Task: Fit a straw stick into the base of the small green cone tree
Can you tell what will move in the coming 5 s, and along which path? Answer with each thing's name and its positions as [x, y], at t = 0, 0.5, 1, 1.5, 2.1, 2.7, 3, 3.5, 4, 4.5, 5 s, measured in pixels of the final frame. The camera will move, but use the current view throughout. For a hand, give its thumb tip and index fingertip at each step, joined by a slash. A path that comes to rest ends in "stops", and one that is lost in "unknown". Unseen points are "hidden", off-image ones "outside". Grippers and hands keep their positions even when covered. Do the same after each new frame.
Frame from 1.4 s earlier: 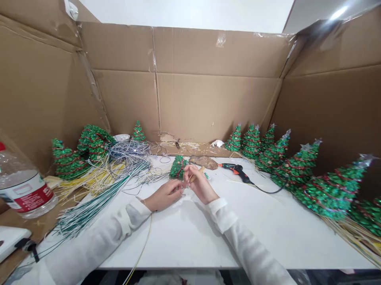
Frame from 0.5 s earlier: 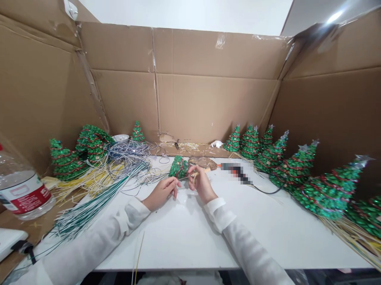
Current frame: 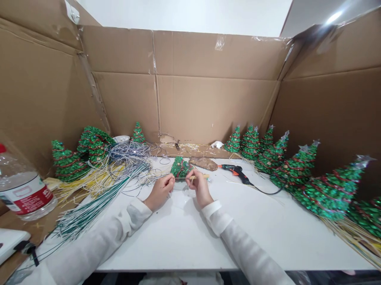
pale straw stick: [180, 178] [191, 176] [200, 170] [201, 168] [217, 176] [203, 177] [199, 176] [191, 178] [186, 178] [185, 181] [200, 173]
wooden-handled awl: [200, 177] [224, 172] [215, 180] [216, 175] [230, 163] [217, 172] [229, 169] [198, 178] [190, 183] [193, 177] [215, 167]
left hand: [174, 180]/[172, 188] [168, 174]/[170, 181] [172, 176]/[173, 186] [171, 175]/[171, 169] [173, 165]/[174, 161] [195, 186]/[197, 193] [191, 183]/[193, 189] [187, 180]/[190, 186] [186, 179]/[186, 187] [187, 177]/[188, 181] [195, 190]/[196, 201]
right hand: [193, 171]/[188, 177] [223, 164]/[217, 169] [212, 169]/[209, 168] [210, 165]/[203, 171] [234, 153]/[225, 158] [217, 160]/[207, 163] [229, 162]/[225, 155] [199, 171]/[193, 167] [189, 177]/[184, 175] [188, 171]/[184, 172] [206, 160]/[200, 164]

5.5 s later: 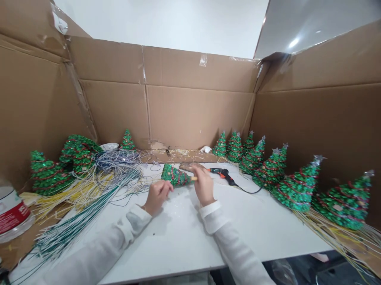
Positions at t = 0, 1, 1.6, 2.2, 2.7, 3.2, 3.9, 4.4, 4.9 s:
small green cone tree: [174, 176] [170, 183] [171, 182] [171, 182] [174, 182] stops
pale straw stick: [177, 184] hidden hidden hidden hidden hidden [181, 183] [183, 178] [183, 179]
wooden-handled awl: [194, 179] [181, 190] [177, 195] [175, 198] [178, 196] [184, 190] [186, 190] [194, 183] [195, 181]
left hand: [168, 182]/[171, 194] [169, 182]/[171, 184] [170, 183]/[172, 183] [171, 185]/[173, 185] [171, 186]/[172, 187] [165, 181]/[168, 182] [172, 185]/[173, 188] [169, 187]/[171, 192] [169, 185]/[170, 192]
right hand: [193, 172]/[189, 166] [179, 180]/[177, 182] [175, 184]/[174, 186] [177, 188]/[171, 183] [179, 187]/[170, 180] [179, 181]/[176, 178] [181, 181]/[178, 181] [190, 175]/[187, 174] [195, 177]/[187, 175]

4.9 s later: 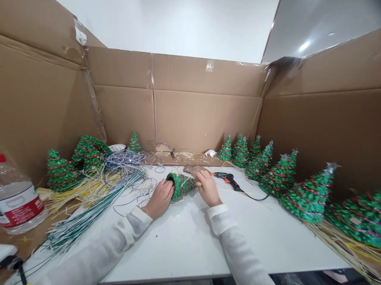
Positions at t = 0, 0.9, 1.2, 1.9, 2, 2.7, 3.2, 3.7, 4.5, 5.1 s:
wooden-handled awl: [199, 184] [190, 189] [186, 192] [193, 187] [190, 189] [186, 192] [207, 184] [215, 181] [208, 180] [209, 182]
right hand: [199, 180]/[191, 178] [191, 186]/[186, 186] [188, 191]/[184, 191] [190, 180]/[189, 186] [186, 183]/[186, 189] [183, 184]/[183, 190] [201, 175]/[200, 185] [207, 169]/[203, 171] [204, 171]/[198, 180] [202, 172]/[197, 181]

